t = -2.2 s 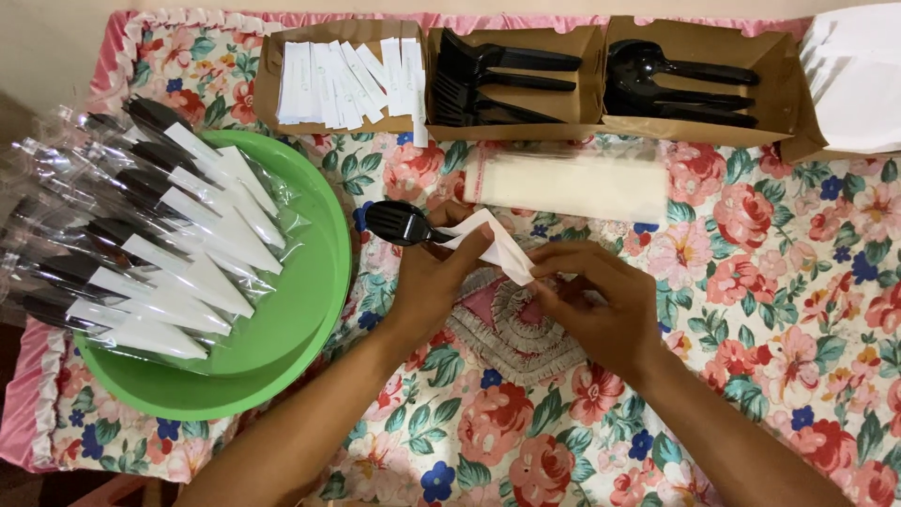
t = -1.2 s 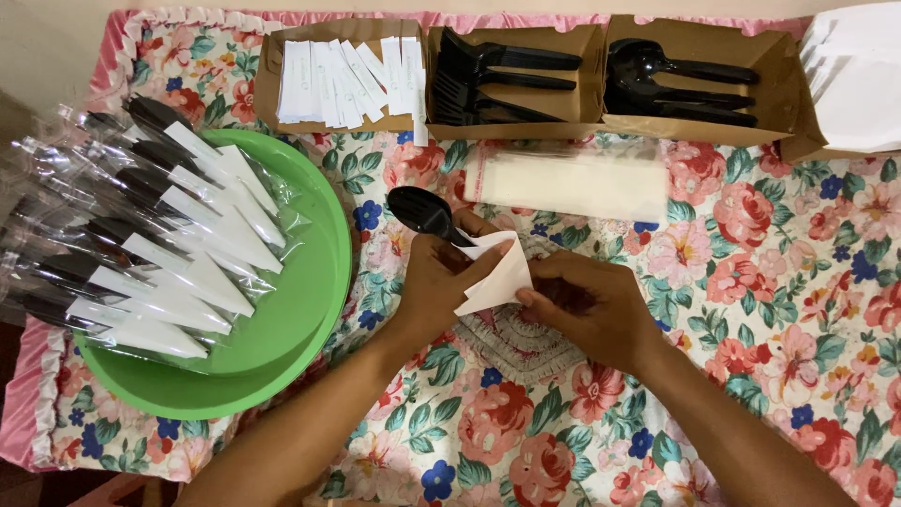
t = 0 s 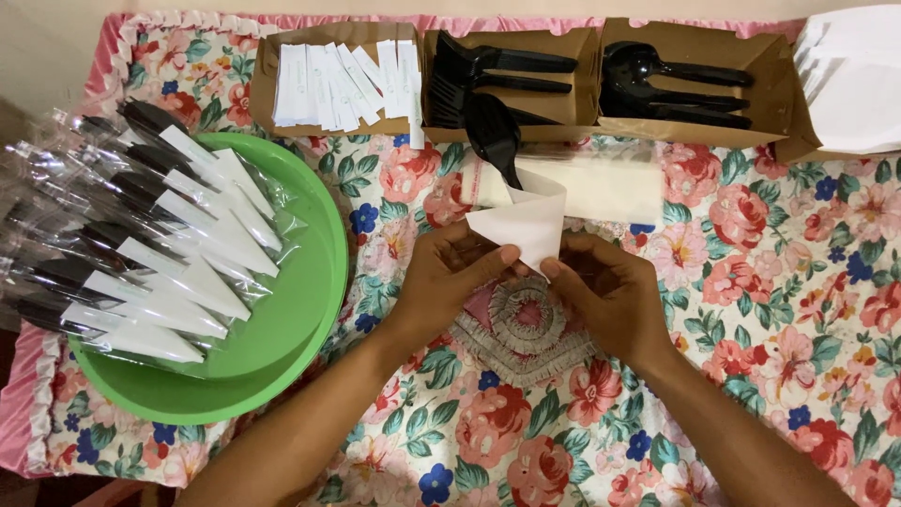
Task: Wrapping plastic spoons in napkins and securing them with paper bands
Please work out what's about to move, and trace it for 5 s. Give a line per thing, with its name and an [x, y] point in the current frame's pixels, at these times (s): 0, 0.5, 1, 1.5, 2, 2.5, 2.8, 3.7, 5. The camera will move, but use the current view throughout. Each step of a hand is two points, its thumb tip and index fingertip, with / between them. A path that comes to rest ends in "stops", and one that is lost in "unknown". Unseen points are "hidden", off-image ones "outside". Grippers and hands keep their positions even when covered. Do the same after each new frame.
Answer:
black plastic cutlery in white napkin: [517, 194] [509, 196] [511, 207] [522, 209] [537, 221] [551, 206] [543, 207] [553, 209] [296, 167]
left hand: [516, 250]/[516, 240] [515, 249]/[511, 231] [515, 256]/[510, 237] [528, 264]/[522, 251] [534, 278]/[527, 269] [538, 289]/[535, 277] [539, 291]/[531, 282] [533, 295]/[532, 286] [354, 193]/[367, 182]
right hand: [547, 263]/[547, 252] [542, 272]/[535, 256] [527, 278]/[537, 251] [526, 278]/[534, 253] [548, 265]/[549, 271] [556, 255]/[558, 260] [541, 274]/[551, 265] [570, 244]/[569, 255] [344, 82]/[357, 81]

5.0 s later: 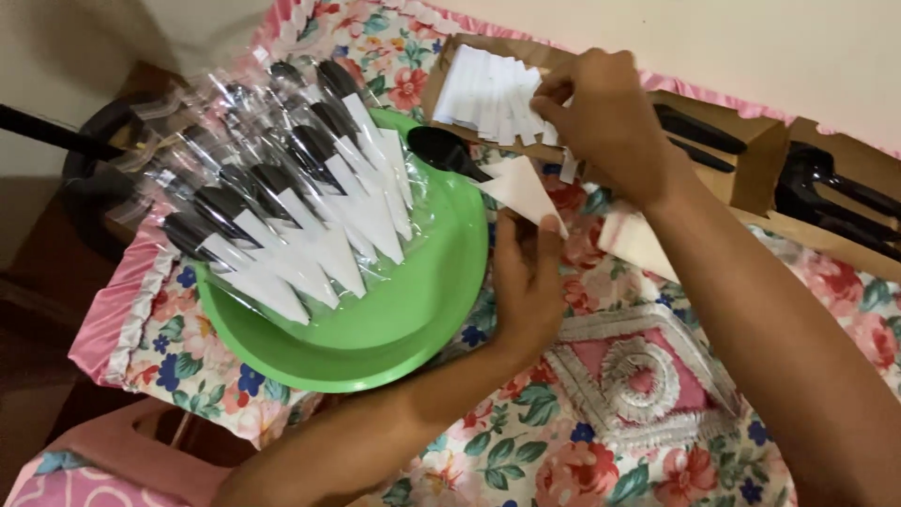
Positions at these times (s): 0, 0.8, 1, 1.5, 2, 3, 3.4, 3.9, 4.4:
black plastic cutlery in white napkin: [490, 177] [517, 176] [530, 179] [611, 208] [602, 205] [671, 240] [730, 292] stops
narrow white paper strip: hidden [589, 111] [673, 165] [759, 259] [689, 328] [784, 296] [787, 278] [766, 280] [741, 296]
left hand: [547, 221]/[548, 211] [570, 231]/[568, 218] [580, 238]/[576, 234] [633, 291]/[627, 275] [615, 285]/[614, 270] [670, 327]/[656, 315] [688, 369]/[680, 356] [685, 364]/[677, 351] [682, 362]/[673, 349]
right hand: [533, 104]/[543, 106] [597, 117]/[591, 126] [692, 176]/[673, 180] [761, 280]/[762, 269] [690, 328]/[688, 314] [770, 303]/[764, 300] [782, 292]/[786, 283] [758, 293]/[768, 291] [735, 309]/[742, 314]

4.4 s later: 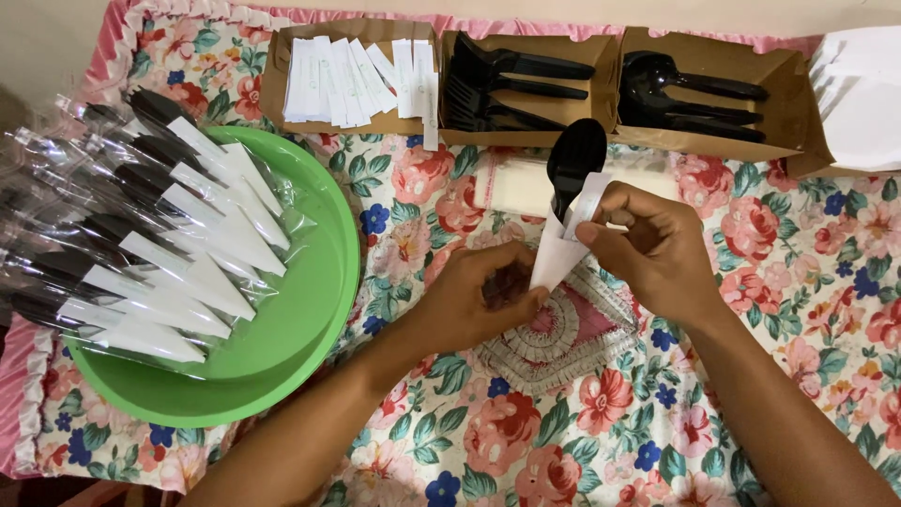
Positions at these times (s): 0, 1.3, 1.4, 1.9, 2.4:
black plastic cutlery in white napkin: [566, 211] [518, 168] [471, 150] [444, 147] [443, 147]
narrow white paper strip: [581, 214] [525, 171] [477, 146] [447, 139] [447, 138]
left hand: [539, 293]/[533, 283] [523, 265]/[507, 264] [500, 235]/[489, 238] [484, 223]/[481, 220] [484, 221]/[477, 227]
right hand: [579, 228]/[587, 230] [576, 213]/[578, 196] [569, 219]/[572, 198] [564, 223]/[570, 216] [570, 223]/[573, 201]

